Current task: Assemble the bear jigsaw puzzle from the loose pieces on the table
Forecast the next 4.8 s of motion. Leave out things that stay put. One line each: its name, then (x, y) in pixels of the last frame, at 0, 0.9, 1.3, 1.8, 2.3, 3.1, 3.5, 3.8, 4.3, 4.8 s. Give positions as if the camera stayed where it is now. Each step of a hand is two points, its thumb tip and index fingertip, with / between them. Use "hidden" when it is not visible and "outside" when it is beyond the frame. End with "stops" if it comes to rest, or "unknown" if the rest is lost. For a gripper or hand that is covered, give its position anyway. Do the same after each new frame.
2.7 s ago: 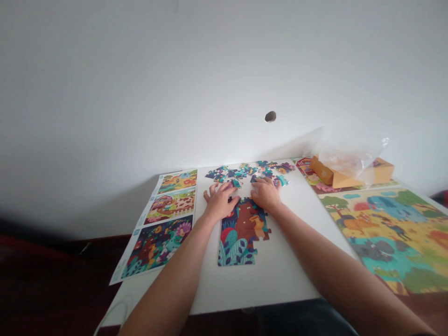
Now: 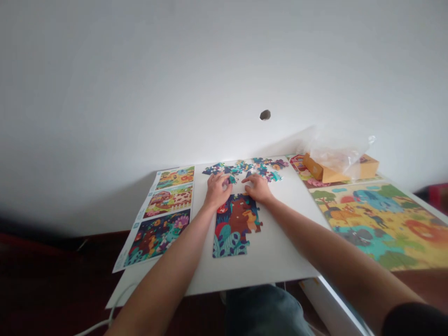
left hand: (229, 182)/(230, 176) (232, 181)/(232, 175) (229, 182)/(231, 178) (227, 184)/(232, 181) (229, 184)/(234, 182) (230, 188)/(234, 185) (235, 191)/(239, 185) (232, 187)/(235, 183) (224, 182)/(223, 178) (227, 185)/(230, 179)
right hand: (247, 185)/(242, 181) (265, 179)/(259, 178) (254, 177)/(251, 172) (264, 174)/(257, 173) (249, 176)/(247, 170) (257, 176)/(254, 170) (250, 178)/(248, 174) (251, 179)/(244, 175) (254, 180)/(250, 169) (254, 181)/(250, 169)

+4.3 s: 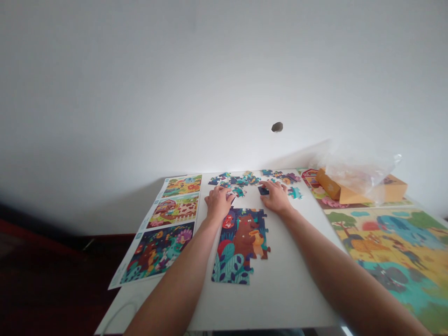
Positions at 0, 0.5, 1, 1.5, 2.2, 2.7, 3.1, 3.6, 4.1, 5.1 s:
left hand: (233, 195)/(232, 191) (235, 199)/(239, 192) (244, 207)/(245, 197) (235, 197)/(236, 191) (237, 202)/(248, 197) (236, 199)/(239, 188) (235, 197)/(237, 189) (241, 201)/(246, 197) (243, 200)/(242, 197) (242, 200)/(241, 194)
right hand: (264, 196)/(260, 184) (264, 197)/(260, 183) (262, 197)/(258, 184) (257, 195)/(254, 187) (254, 197)/(252, 188) (257, 197)/(253, 191) (255, 199)/(255, 189) (257, 199)/(251, 189) (257, 197)/(252, 193) (258, 199)/(249, 189)

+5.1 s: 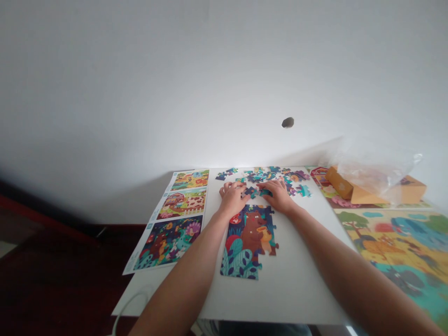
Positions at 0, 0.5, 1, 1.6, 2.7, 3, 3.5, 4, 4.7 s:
blue and teal puzzle piece: (253, 192) (256, 193) (255, 194) (257, 193) (269, 183) hidden hidden hidden hidden
navy and teal patterned puzzle piece: hidden hidden hidden hidden hidden (272, 186) (259, 190) stops
left hand: (249, 195)/(248, 190) (251, 198)/(249, 192) (251, 198)/(251, 193) (250, 198)/(250, 192) (244, 193)/(246, 185) (240, 192)/(242, 187) (249, 197)/(255, 184) (251, 194)/(256, 183) (249, 193)/(254, 184)
right hand: (265, 195)/(256, 185) (270, 191)/(262, 184) (261, 197)/(256, 185) (263, 196)/(257, 182) (272, 187)/(270, 177) (278, 184)/(276, 181) (262, 193)/(260, 188) (262, 193)/(259, 185) (265, 191)/(260, 185)

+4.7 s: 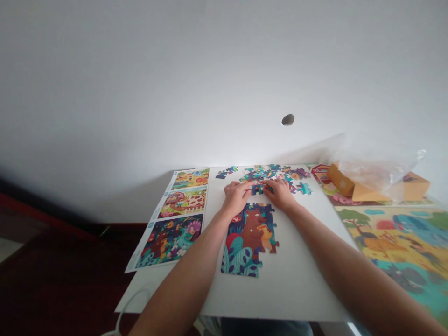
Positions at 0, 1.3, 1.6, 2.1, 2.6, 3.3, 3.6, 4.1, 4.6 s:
navy and teal patterned puzzle piece: (258, 189) (262, 189) (262, 191) (262, 191) (256, 191) (255, 189) (252, 188) (248, 187) hidden
left hand: (249, 191)/(254, 182) (252, 197)/(256, 190) (253, 198)/(256, 191) (253, 198)/(256, 192) (251, 195)/(253, 189) (252, 196)/(254, 187) (250, 194)/(251, 188) (245, 191)/(244, 186) (242, 189)/(243, 184)
right hand: (265, 189)/(260, 183) (265, 193)/(259, 185) (272, 187)/(271, 183) (276, 188)/(275, 175) (273, 190)/(267, 177) (270, 193)/(263, 178) (271, 191)/(269, 177) (269, 191)/(268, 180) (287, 186)/(287, 175)

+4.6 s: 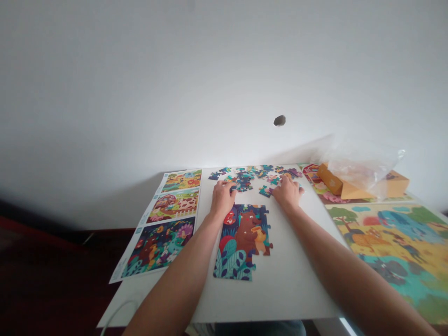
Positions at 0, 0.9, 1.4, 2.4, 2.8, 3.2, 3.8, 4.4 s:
green and orange puzzle piece: hidden hidden hidden (232, 184) (230, 185) (230, 190) (246, 190) (262, 186)
left hand: (235, 191)/(236, 185) (226, 193)/(231, 182) (226, 195)/(234, 182) (235, 189)/(238, 190) (229, 192)/(229, 181) (230, 192)/(227, 182) (249, 194)/(248, 193) (244, 211)/(247, 204)
right hand: (279, 186)/(279, 176) (256, 198)/(251, 182) (246, 205)/(242, 192) (244, 213)/(237, 197) (251, 195)/(250, 191) (252, 195)/(251, 191) (252, 189)/(252, 194) (264, 182)/(262, 188)

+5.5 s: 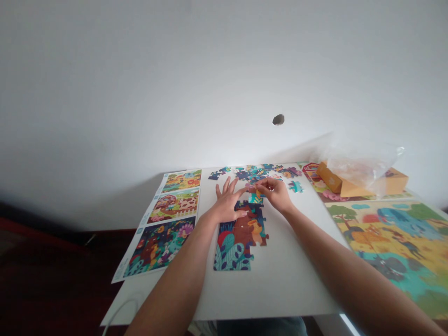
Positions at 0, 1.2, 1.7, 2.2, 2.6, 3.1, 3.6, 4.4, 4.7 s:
green and orange puzzle piece: (255, 196) (260, 245) stops
left hand: (244, 215)/(249, 189) (237, 208)/(249, 199) stops
right hand: (257, 186)/(257, 187) (257, 233)/(254, 233) (256, 235)/(254, 234) (257, 240)/(253, 235) (257, 239)/(254, 235) (259, 233)/(257, 230) (259, 234)/(256, 232) (258, 235)/(255, 236) (258, 234)/(256, 236)

